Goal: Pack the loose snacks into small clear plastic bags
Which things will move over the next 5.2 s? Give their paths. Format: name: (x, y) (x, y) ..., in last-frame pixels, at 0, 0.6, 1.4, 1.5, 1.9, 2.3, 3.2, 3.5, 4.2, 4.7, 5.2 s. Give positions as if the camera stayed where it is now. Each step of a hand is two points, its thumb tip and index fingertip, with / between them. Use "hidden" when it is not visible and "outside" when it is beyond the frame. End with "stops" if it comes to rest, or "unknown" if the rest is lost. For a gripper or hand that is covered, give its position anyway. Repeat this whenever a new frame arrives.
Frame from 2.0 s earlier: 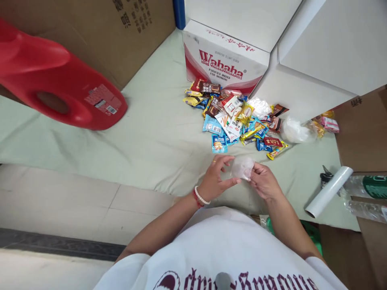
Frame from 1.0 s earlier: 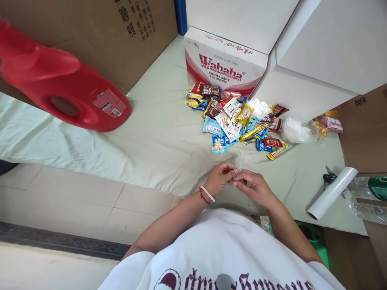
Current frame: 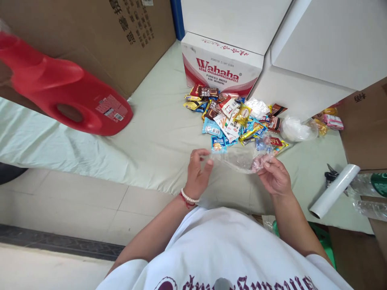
clear plastic wrap sheet: (237, 160) (238, 165) (226, 173) (224, 176) (235, 174) (228, 174) (233, 184) (231, 179) (227, 179) (223, 176) (225, 161)
yellow snack packet: (242, 115) (242, 115) (242, 115) (242, 115) (242, 115) (242, 115) (242, 115) (242, 115) (226, 157) (226, 167) (226, 167)
left hand: (215, 159)/(211, 155) (229, 149)/(225, 159) (214, 147)/(219, 153) (213, 147)/(216, 151) (238, 166)/(234, 166) (205, 153)/(200, 156) (218, 171)/(221, 160) (211, 162)/(208, 148) (213, 173)/(211, 152) (197, 205)/(204, 201) (198, 157)/(198, 160)
right hand: (264, 163)/(263, 167) (260, 151)/(257, 153) (242, 161)/(241, 162) (241, 162)/(242, 161) (240, 162)/(239, 162) (256, 164)/(257, 165) (243, 161)/(243, 156) (263, 142)/(263, 144) (235, 158)/(225, 144) (249, 198)/(243, 194) (247, 154)/(245, 154)

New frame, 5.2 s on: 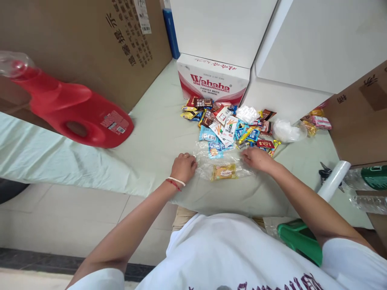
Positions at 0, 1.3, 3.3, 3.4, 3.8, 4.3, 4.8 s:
clear plastic wrap sheet: (223, 165) (229, 165) hidden (323, 127) stops
yellow snack packet: (224, 172) (226, 164) hidden (323, 127) stops
clear plastic wrap sheet: (249, 114) (249, 114) (249, 114) (249, 114) (247, 114) (237, 153) (228, 168)
left hand: (196, 163)/(196, 166) (214, 167)/(217, 166) (197, 185)/(201, 181) (196, 185)/(200, 181) (197, 186)/(201, 183) (219, 175)/(219, 173) (226, 169)/(225, 171)
right hand: (242, 157)/(240, 157) (222, 181)/(213, 178) unknown

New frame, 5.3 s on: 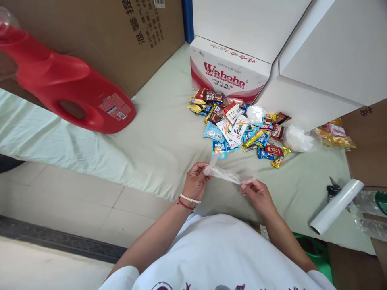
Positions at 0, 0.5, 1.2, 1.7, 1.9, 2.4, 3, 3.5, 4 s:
clear plastic wrap sheet: (227, 175) (245, 185) (242, 190) (236, 167) (231, 169) (234, 172) (227, 183) (226, 181) (237, 166)
left hand: (210, 167)/(207, 167) (234, 173)/(223, 168) (236, 163)/(234, 167) (228, 165)/(225, 177) (224, 167)/(221, 165) (235, 163)/(230, 169) (224, 158)/(219, 167) (231, 169)/(223, 162) (228, 162)/(226, 163)
right hand: (241, 184)/(242, 186) (247, 196)/(242, 197) (247, 210)/(240, 208) (242, 167)/(242, 170) (237, 168)/(239, 171) (233, 172)/(241, 181) (234, 178)/(236, 184) (241, 184)/(234, 178) (250, 165)/(248, 163)

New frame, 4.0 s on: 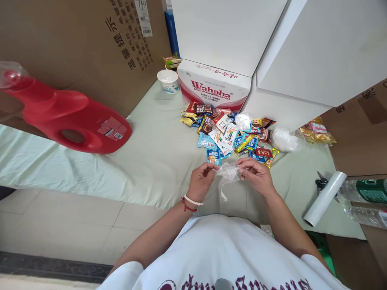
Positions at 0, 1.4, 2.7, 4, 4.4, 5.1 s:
clear plastic wrap sheet: (229, 172) (215, 170) (210, 179) (222, 180) (221, 180) (214, 186)
red and white snack packet: (223, 122) (223, 122) (223, 122) (223, 122) (224, 121) (213, 178)
left hand: (220, 170)/(219, 171) (208, 175)/(202, 188) (195, 192)/(185, 178) (202, 171)/(202, 159) (208, 184)/(201, 160) (190, 212)/(200, 196)
right hand: (239, 170)/(238, 169) (216, 181)/(218, 178) (214, 174)/(211, 174) (251, 159)/(251, 158) (227, 126)/(222, 115) (235, 211)/(230, 201)

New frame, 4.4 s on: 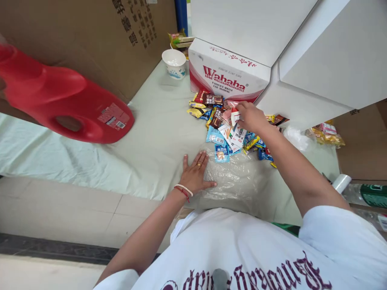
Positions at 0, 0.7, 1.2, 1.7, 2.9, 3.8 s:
clear plastic wrap sheet: (229, 179) (222, 184) (226, 170) (223, 172) (234, 178) (301, 171)
red and white snack packet: (236, 118) (224, 177) (224, 177) (224, 177) (230, 176) (302, 170)
left hand: (216, 182)/(209, 157) (198, 210)/(208, 194) (202, 167)/(199, 166) (206, 165)/(203, 162) (227, 175)/(226, 177) (235, 183)/(235, 171)
right hand: (239, 123)/(235, 111) (242, 210)/(238, 200) (248, 167)/(246, 166) (225, 156)/(223, 157) (243, 175)/(241, 173) (298, 172)/(310, 169)

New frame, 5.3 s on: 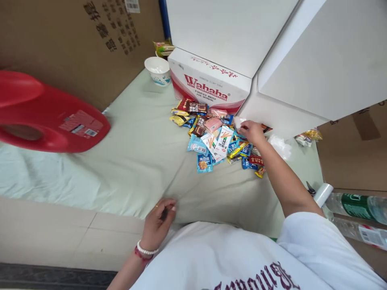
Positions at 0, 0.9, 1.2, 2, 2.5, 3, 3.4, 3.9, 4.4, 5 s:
crumpled clear plastic wrap: (240, 125) (216, 181) (222, 184) (220, 196) (202, 192) (202, 191) (202, 192) (207, 192) (209, 183) (209, 193)
left hand: (174, 206)/(176, 204) (192, 177)/(189, 183) (228, 198)/(229, 194) (210, 185)/(202, 185) (201, 183)/(195, 192) (196, 184)/(192, 177) (200, 189)/(197, 191) (196, 203)/(196, 203) (225, 195)/(217, 198) (187, 197)/(185, 199)
right hand: (239, 128)/(239, 129) (238, 177)/(238, 177) (238, 183)/(235, 180) (241, 191)/(241, 191) (230, 185)/(229, 190) (206, 198)/(208, 198) (213, 196)/(213, 197) (221, 200)/(221, 204) (219, 209)/(216, 212) (230, 187)/(229, 191)

